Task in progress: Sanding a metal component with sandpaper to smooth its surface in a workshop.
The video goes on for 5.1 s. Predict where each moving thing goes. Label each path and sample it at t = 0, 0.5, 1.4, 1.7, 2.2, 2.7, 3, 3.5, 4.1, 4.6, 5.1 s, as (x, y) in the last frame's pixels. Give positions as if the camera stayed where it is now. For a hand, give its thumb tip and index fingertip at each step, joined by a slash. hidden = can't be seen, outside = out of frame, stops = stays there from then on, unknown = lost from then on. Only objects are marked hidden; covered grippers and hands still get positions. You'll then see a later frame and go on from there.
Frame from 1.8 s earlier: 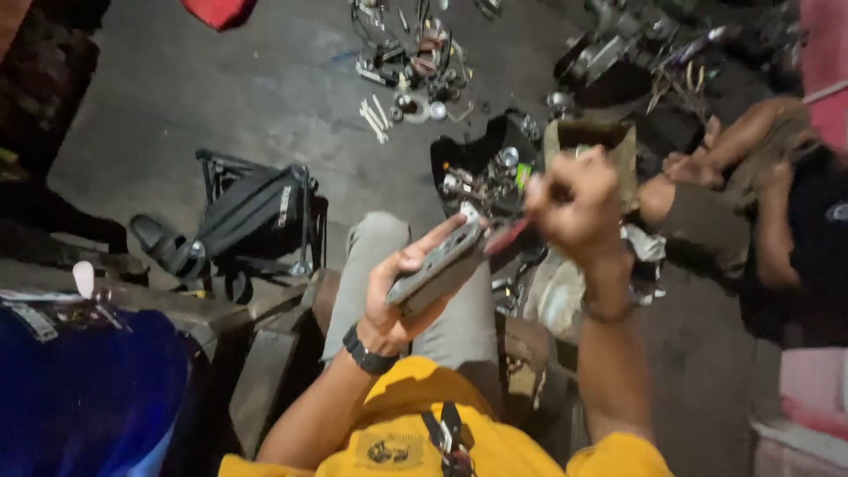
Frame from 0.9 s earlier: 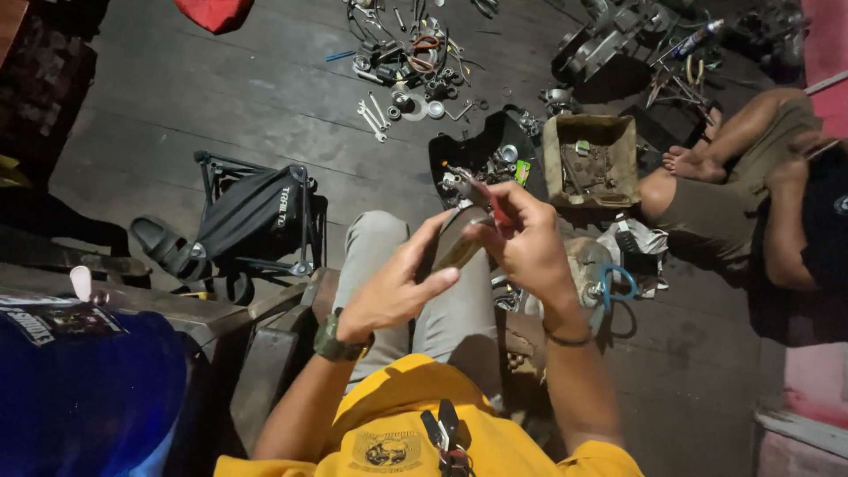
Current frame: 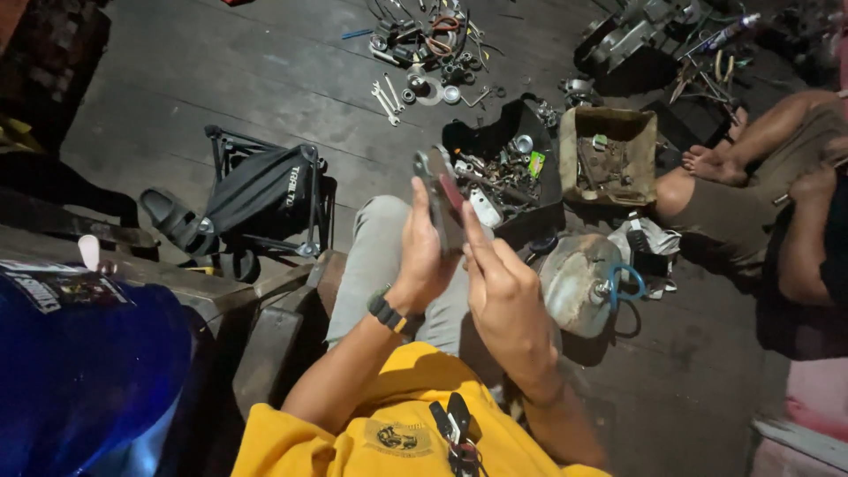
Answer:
gray oval metal component: (440, 201) (412, 181) (458, 206) (465, 209) (510, 200) (519, 198) (525, 195) (509, 201) (504, 208) (494, 217) (465, 191)
red toothbrush: (462, 212) (448, 238) (486, 204) (509, 208) (583, 195) (557, 200) (563, 201) (541, 209) (569, 201) (553, 209) (512, 201)
left hand: (412, 186)/(453, 190) (379, 167)/(420, 169) (439, 192)/(471, 200) (461, 206)/(484, 183) (523, 211)/(512, 173) (541, 199)/(511, 177) (531, 199)/(511, 176) (512, 210)/(510, 184) (498, 222)/(498, 188) (500, 233)/(498, 194) (468, 206)/(463, 162)
right hand: (473, 261)/(464, 206) (463, 287)/(454, 240) (493, 252)/(491, 199) (519, 252)/(513, 195) (602, 233)/(577, 185) (558, 204)/(562, 203) (565, 206)/(575, 208) (524, 205)/(555, 208) (562, 199)/(588, 197) (546, 209)/(545, 210) (516, 217)/(502, 195)

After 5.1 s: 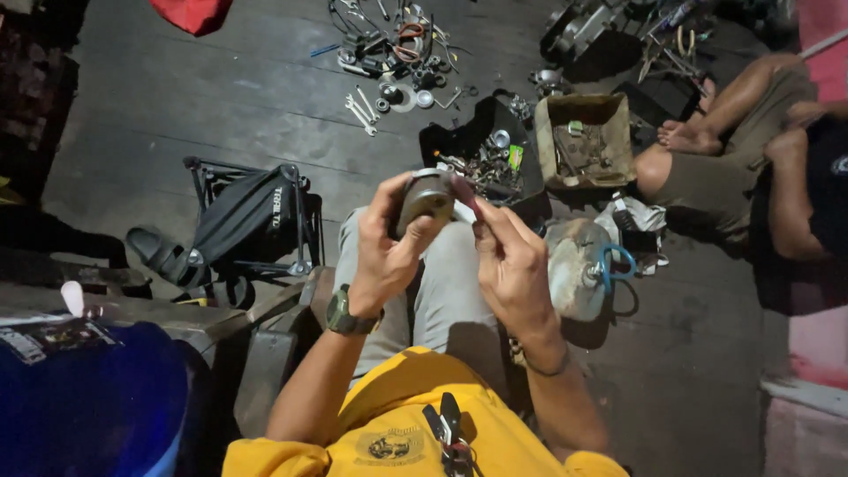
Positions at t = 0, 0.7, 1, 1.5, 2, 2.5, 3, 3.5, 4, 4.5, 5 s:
gray oval metal component: (427, 201) (413, 213) (410, 211) (393, 216) (379, 208) (377, 215) (380, 211) (413, 219) (440, 260) (440, 265) (442, 267)
red toothbrush: (474, 205) (461, 218) (454, 224) (441, 244) (452, 262) (450, 263) (435, 276) (514, 264) (497, 233) (491, 225) (516, 191)
left hand: (431, 216)/(421, 173) (408, 213)/(416, 181) (402, 205)/(416, 182) (388, 199)/(410, 203) (347, 197)/(390, 193) (347, 211)/(390, 206) (342, 183)/(397, 192) (376, 182)/(424, 205) (428, 227)/(460, 250) (432, 231)/(461, 255) (431, 233)/(461, 259)
right hand: (480, 221)/(464, 201) (466, 236)/(456, 223) (459, 242)/(449, 230) (448, 258)/(440, 253) (461, 272)/(452, 276) (460, 274)/(452, 282) (444, 290)/(438, 290) (520, 240)/(522, 258) (471, 212)/(488, 228) (461, 214)/(476, 233) (502, 149)/(521, 174)

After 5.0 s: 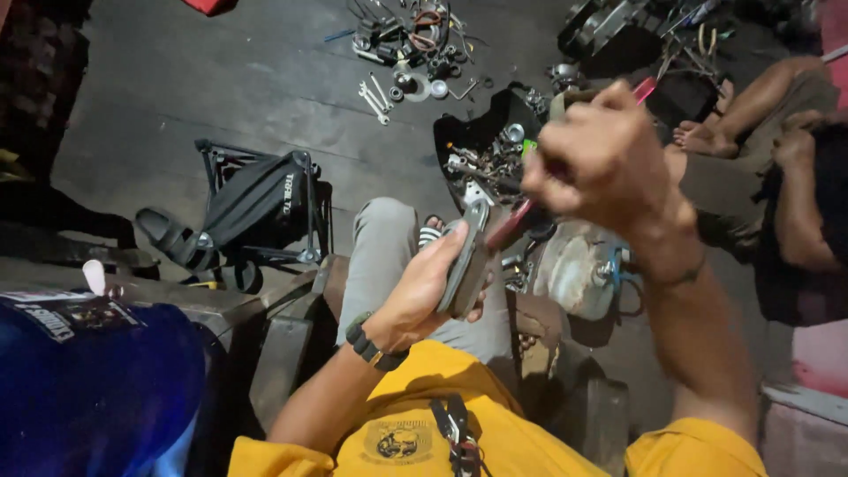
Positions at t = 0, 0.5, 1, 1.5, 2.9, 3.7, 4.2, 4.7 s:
gray oval metal component: (466, 258) (468, 279) (475, 267) (476, 267) (449, 260) (442, 231) (436, 218) (435, 219)
red toothbrush: (550, 186) (507, 233) (533, 212) (540, 228) (505, 275) (539, 237) (552, 217) (554, 208)
left hand: (458, 224)/(485, 252) (467, 230)/(481, 256) (471, 229)/(484, 259) (463, 228)/(483, 254) (431, 232)/(456, 257) (421, 211)/(458, 213) (418, 218)/(440, 219) (418, 214)/(443, 210)
right hand: (539, 142)/(557, 168) (467, 236)/(501, 231) (492, 197)/(522, 200) (510, 211)/(539, 226) (455, 278)/(486, 284) (509, 211)/(527, 239) (550, 175)/(572, 214) (561, 164)/(583, 211)

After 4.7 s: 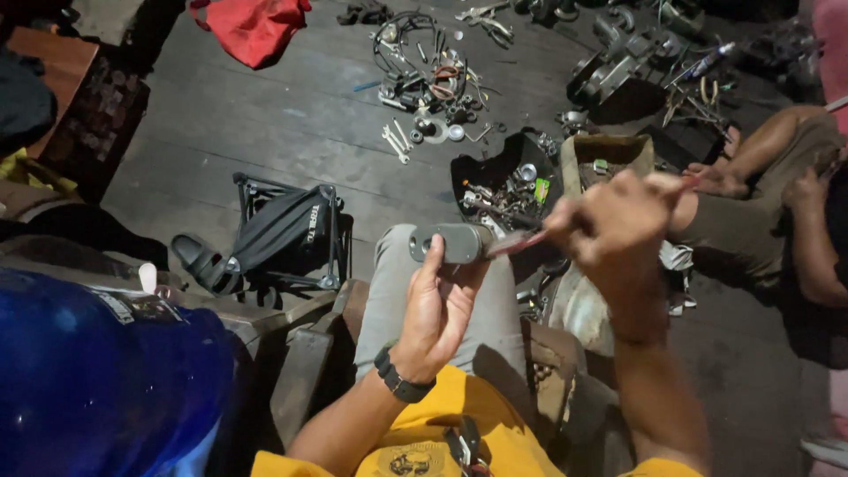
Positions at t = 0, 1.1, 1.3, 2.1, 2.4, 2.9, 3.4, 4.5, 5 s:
gray oval metal component: (450, 245) (461, 247) (479, 244) (458, 273) (459, 276) (459, 278) (455, 275) (439, 269) (415, 252)
red toothbrush: (556, 232) (515, 270) (543, 254) (523, 260) (531, 261) (538, 254) (552, 236) (517, 234) (471, 225)
left hand: (435, 240)/(457, 237) (442, 259)/(451, 267) (442, 281)/(426, 237) (470, 290)/(462, 253) (470, 290)/(463, 258) (465, 296)/(462, 264) (465, 290)/(459, 259) (446, 294)/(436, 250) (422, 280)/(409, 232)
right hand: (561, 194)/(583, 234) (471, 273)/(484, 222) (513, 239)/(509, 214) (510, 237)/(535, 259) (508, 243)/(531, 260) (526, 234)/(542, 250) (544, 210)/(568, 226) (506, 208)/(532, 221) (484, 245)/(475, 225)

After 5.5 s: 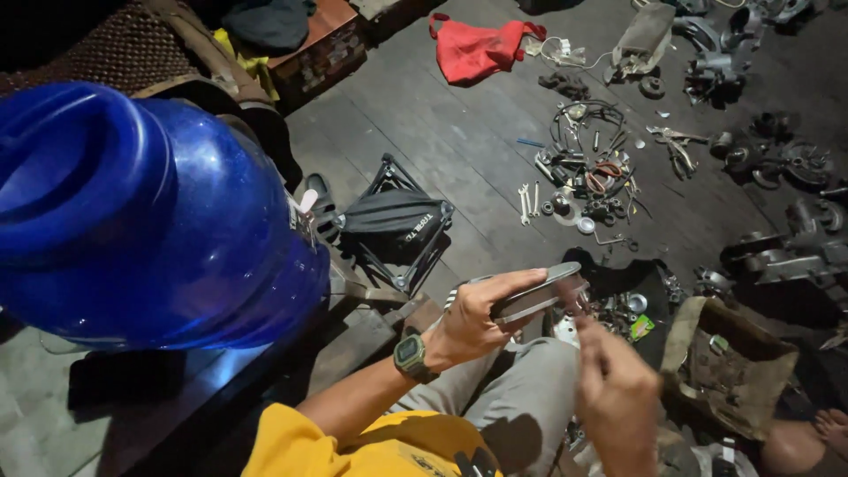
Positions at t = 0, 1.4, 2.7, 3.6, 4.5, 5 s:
red toothbrush: (583, 315) (594, 337) (536, 345) (552, 338) (588, 332) (552, 344)
left hand: (531, 318)/(542, 273) (538, 334)/(551, 291) (528, 336)/(550, 291) (534, 336)/(556, 289) (533, 333)/(546, 293) (533, 334)/(553, 290)
right hand: (588, 350)/(582, 334) (594, 361)/(602, 342) (545, 375)/(542, 355) (561, 364)/(554, 351) (589, 357)/(589, 338) (562, 376)/(554, 370)

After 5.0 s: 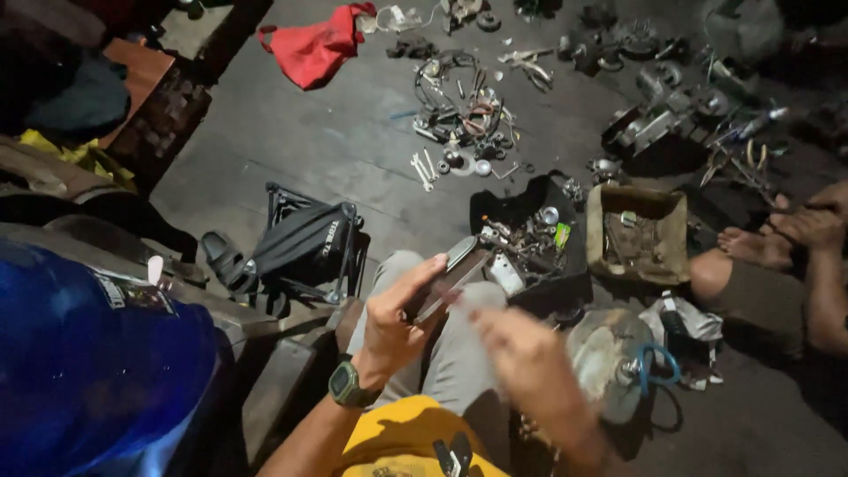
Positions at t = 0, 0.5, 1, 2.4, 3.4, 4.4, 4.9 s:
red toothbrush: (468, 310) (468, 321) (462, 330) (464, 331) (502, 302) (483, 314) (540, 282)
right hand: (485, 335)/(479, 332) (477, 342)/(475, 325) (472, 351)/(471, 333) (473, 351)/(474, 331) (513, 338)/(500, 312) (496, 334)/(491, 316) (547, 314)/(555, 283)

